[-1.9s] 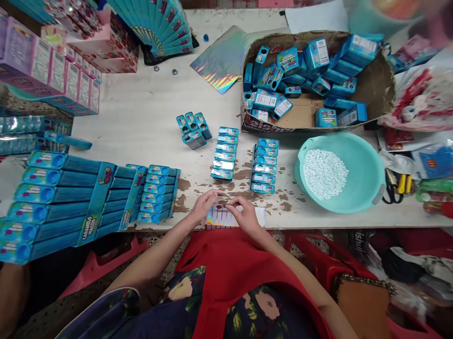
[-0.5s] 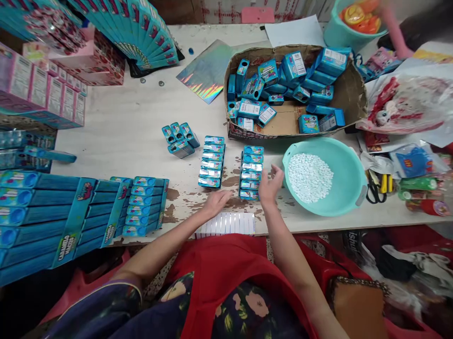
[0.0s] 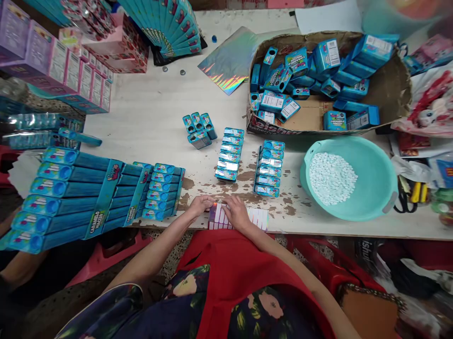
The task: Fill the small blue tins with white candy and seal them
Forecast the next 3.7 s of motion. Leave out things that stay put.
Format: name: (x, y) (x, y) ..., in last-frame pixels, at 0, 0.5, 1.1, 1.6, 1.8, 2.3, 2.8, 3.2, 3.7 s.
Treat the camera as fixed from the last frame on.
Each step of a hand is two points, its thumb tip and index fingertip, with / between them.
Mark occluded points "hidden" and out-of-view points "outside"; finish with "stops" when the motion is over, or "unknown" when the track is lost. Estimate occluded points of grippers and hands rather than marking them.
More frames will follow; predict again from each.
white sticker backing sheet: (239, 218) (237, 218) (239, 218) (234, 217) (234, 217) (234, 217) (234, 217) (239, 218) (240, 206)
small holographic sticker: (212, 214) (212, 214) (210, 208) (235, 193) (253, 174) (268, 153) stops
left hand: (215, 204)/(215, 202) (214, 206)/(210, 207) (214, 200)/(209, 205) (234, 196)/(232, 202) (250, 171)/(253, 171) (261, 151)/(264, 148) (266, 162)/(264, 158) (243, 210)/(243, 202) (229, 192)/(222, 195)
right hand: (223, 206)/(221, 201) (218, 208)/(216, 202) (212, 218)/(211, 216) (239, 193)/(240, 194) (261, 171)/(261, 173) (274, 153)/(275, 153) (281, 152)/(287, 151) (258, 223)/(263, 219) (275, 239)/(273, 232)

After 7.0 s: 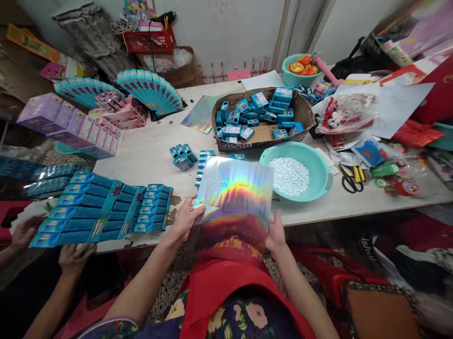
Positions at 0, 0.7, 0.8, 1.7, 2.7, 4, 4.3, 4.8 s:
holographic sticker sheet: (234, 202) (247, 239) (246, 256) (242, 273) (240, 222) (222, 222) stops
left hand: (209, 206)/(203, 193) (218, 239)/(219, 235) (219, 245)/(219, 244) (219, 248)/(213, 254) (236, 244)/(236, 241) (234, 206)/(235, 210) (234, 205)/(235, 209) (233, 203)/(235, 206)
right hand: (273, 211)/(256, 212) (285, 253)/(281, 243) (282, 255)/(279, 246) (272, 259)/(274, 261) (231, 295)/(226, 278) (246, 204)/(243, 208) (240, 214)/(239, 203) (239, 215)/(239, 217)

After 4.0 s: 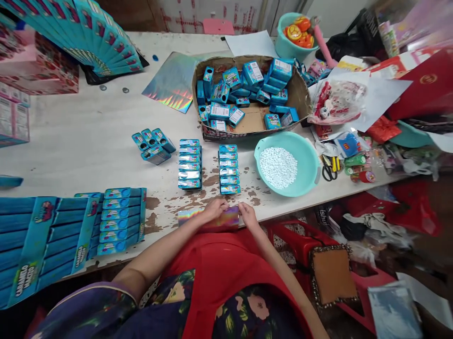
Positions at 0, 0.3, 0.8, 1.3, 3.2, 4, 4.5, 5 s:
stack of blue tins: (229, 169) (229, 169) (229, 169) (229, 169) (182, 163) (186, 169) (157, 165) (126, 159)
small bunch of open blue tins: (154, 145) (154, 145) (154, 145) (154, 145) (154, 145) (163, 132) (165, 116) (166, 118)
small holographic sticker: hidden hidden (233, 212) (227, 177) hidden hidden hidden hidden
left hand: (227, 206)/(227, 210) (226, 205)/(227, 208) (226, 204)/(228, 207) (224, 174)/(226, 176) (167, 145)/(173, 139) (159, 123)/(147, 128) (151, 120)/(149, 126) (145, 187)/(153, 179)
right hand: (239, 204)/(235, 207) (233, 214)/(231, 203) (236, 219)/(235, 220) (232, 171)/(232, 173) unknown

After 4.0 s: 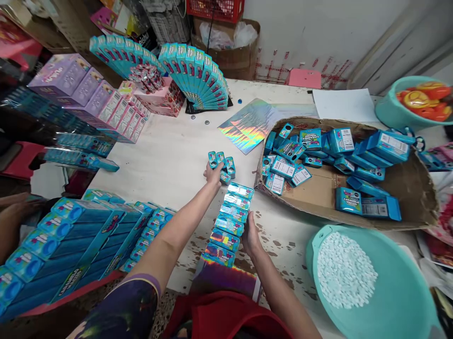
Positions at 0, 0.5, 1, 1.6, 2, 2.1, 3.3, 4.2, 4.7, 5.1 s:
stack of blue tins: (229, 224) (206, 206) (185, 189) (161, 171) (137, 158) (137, 158) (131, 158) (112, 163) stops
stack of blue tins: (234, 218) (234, 218) (234, 218) (234, 218) (234, 218) (234, 218) (152, 166) (142, 174) stops
small bunch of open blue tins: (222, 167) (231, 156) stops
row of six blue tins: (149, 237) (149, 237) (149, 237) (149, 237) (149, 237) (149, 237) (235, 230) (232, 234) (253, 231) (253, 231)
left hand: (223, 161)/(211, 160) (219, 160)/(214, 159) (187, 220)/(195, 211) (171, 273)/(166, 265) (127, 282)/(141, 268) (126, 279)/(141, 264) (166, 153)/(155, 154) unknown

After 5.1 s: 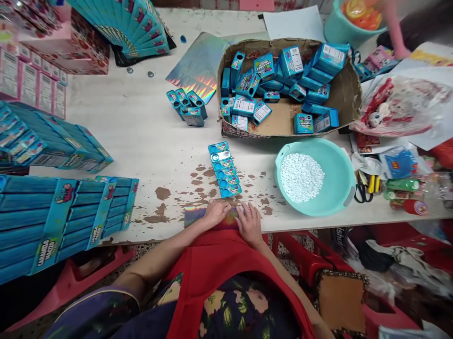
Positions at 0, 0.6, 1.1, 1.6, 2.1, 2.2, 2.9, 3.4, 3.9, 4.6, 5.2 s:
small holographic sticker: hidden (237, 217) (225, 198) (227, 192) stops
small holographic sticker: hidden hidden hidden hidden hidden hidden (230, 215) (222, 202) (225, 182) stops
left hand: (230, 206)/(229, 211) (229, 209)/(234, 208) (222, 198)/(222, 198) (219, 193)/(218, 190) (217, 200)/(221, 200) (219, 201)/(221, 203) (223, 206)/(223, 212) (221, 201)/(223, 206) (217, 181)/(218, 179) (217, 196)/(218, 197) (220, 206)/(219, 212)
right hand: (237, 218)/(235, 208) (240, 220)/(239, 222) (232, 193)/(233, 194) (234, 187)/(240, 185) (239, 188)/(244, 186) (246, 194)/(248, 189) (233, 225)/(231, 224) (232, 197)/(232, 199) (231, 178)/(236, 176) (245, 186)/(247, 183) (229, 224)/(225, 220)

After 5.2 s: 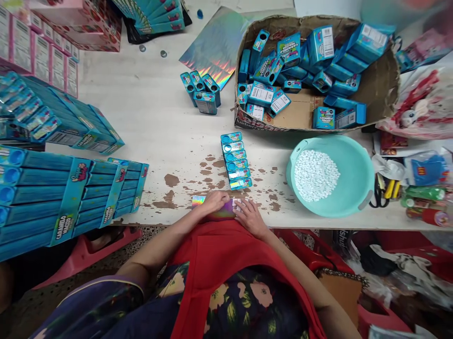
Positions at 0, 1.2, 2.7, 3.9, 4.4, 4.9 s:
small holographic sticker: hidden hidden (231, 206) (233, 159) (237, 155) (237, 155)
left hand: (229, 197)/(227, 203) (226, 165)/(226, 162) (224, 197)/(223, 201) (221, 162)/(221, 158) (224, 197)/(223, 197) (219, 196)/(217, 203)
right hand: (237, 216)/(232, 211) (241, 162)/(245, 161) (234, 218)/(231, 217) (240, 153)/(245, 152) (245, 174)/(244, 169) (229, 212)/(222, 206)

